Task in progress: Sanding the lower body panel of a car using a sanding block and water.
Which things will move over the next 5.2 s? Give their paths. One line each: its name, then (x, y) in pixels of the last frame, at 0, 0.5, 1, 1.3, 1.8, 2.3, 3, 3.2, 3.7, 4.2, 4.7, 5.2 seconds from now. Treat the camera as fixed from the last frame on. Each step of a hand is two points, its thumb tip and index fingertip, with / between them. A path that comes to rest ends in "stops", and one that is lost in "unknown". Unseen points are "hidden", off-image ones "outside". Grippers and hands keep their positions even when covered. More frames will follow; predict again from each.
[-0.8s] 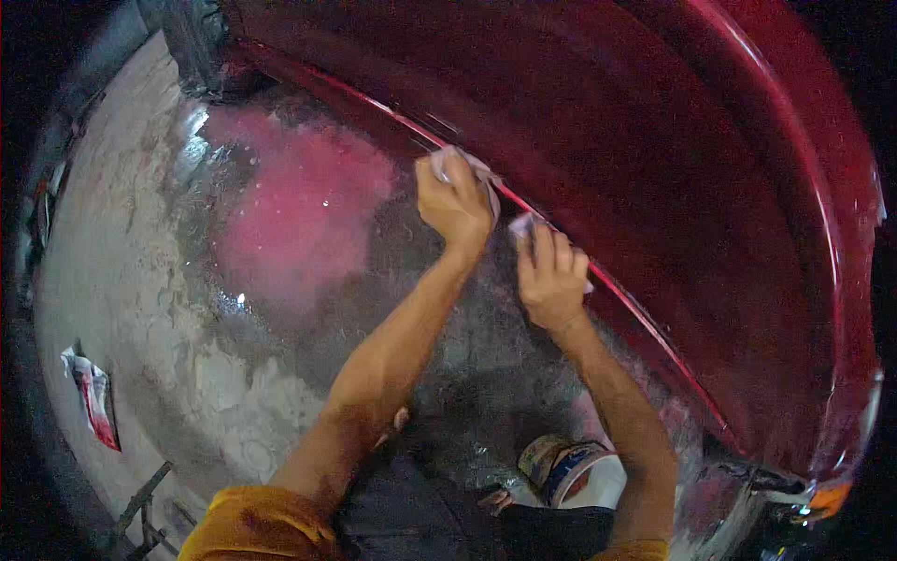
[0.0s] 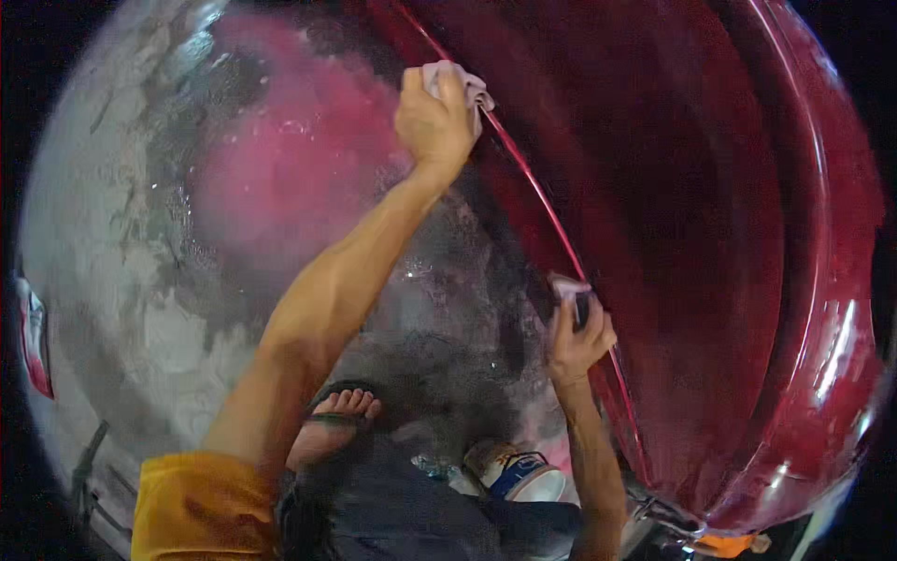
crumpled pale pink cloth: (457, 87) (449, 93) (437, 100) (514, 220) (501, 212) (533, 256) (561, 299) (559, 301) (565, 310) (551, 288) (534, 271) (525, 267)
pink sanding block wrapped in dark sandpaper: (577, 304) (561, 303) (561, 302) (546, 302) (564, 341) (603, 382) (610, 400) (616, 399) (624, 421) (628, 437) (639, 450) (648, 467)
left hand: (451, 67)/(443, 75) (438, 68)/(435, 72) (437, 65)/(419, 72) (519, 192)/(505, 186) (518, 192)/(508, 184) (547, 241)/(535, 228) (565, 298)/(571, 278) (564, 307)/(571, 285) (564, 317)/(578, 297) (544, 295)/(564, 279) (536, 282)/(548, 252) (534, 275)/(540, 239)
right hand: (556, 297)/(568, 283) (537, 304)/(546, 284) (533, 301)/(551, 295) (534, 305)/(561, 317) (570, 341)/(589, 362) (604, 375)/(606, 390) (624, 401)/(619, 409) (623, 404)/(624, 413) (630, 420)/(627, 430) (636, 441)/(630, 445) (645, 457)/(641, 455) (658, 472)/(653, 469)

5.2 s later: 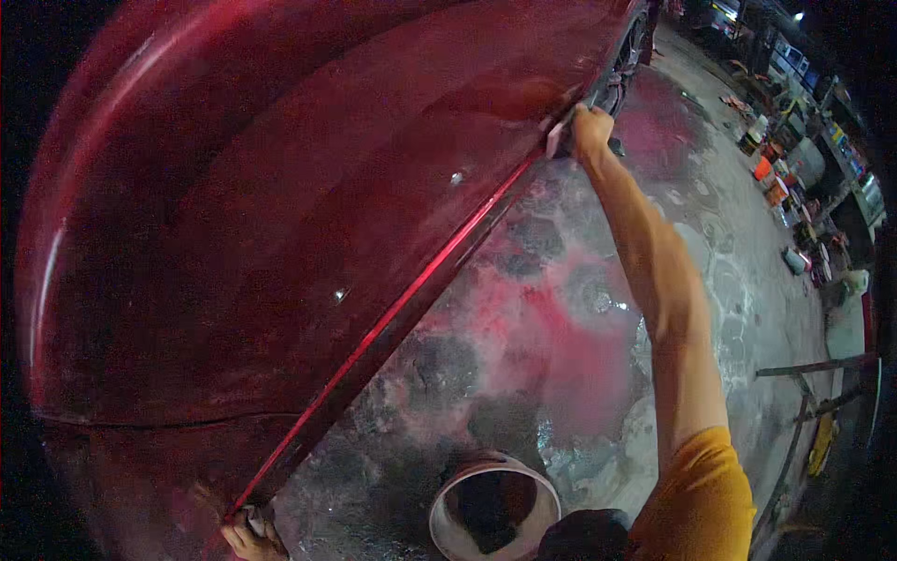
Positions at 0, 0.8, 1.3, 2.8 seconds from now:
crumpled pale pink cloth: (258, 520) (263, 504) (267, 495) (285, 528)
pink sanding block wrapped in dark sandpaper: (569, 128) (476, 251) (471, 258) (314, 472)
left hand: (260, 513)/(237, 509) (271, 496)/(250, 492) (276, 488)/(253, 484) (287, 522)/(273, 516)
right hand: (575, 107)/(573, 115) (467, 253)/(490, 241) (466, 244)/(483, 241) (301, 465)/(300, 426)

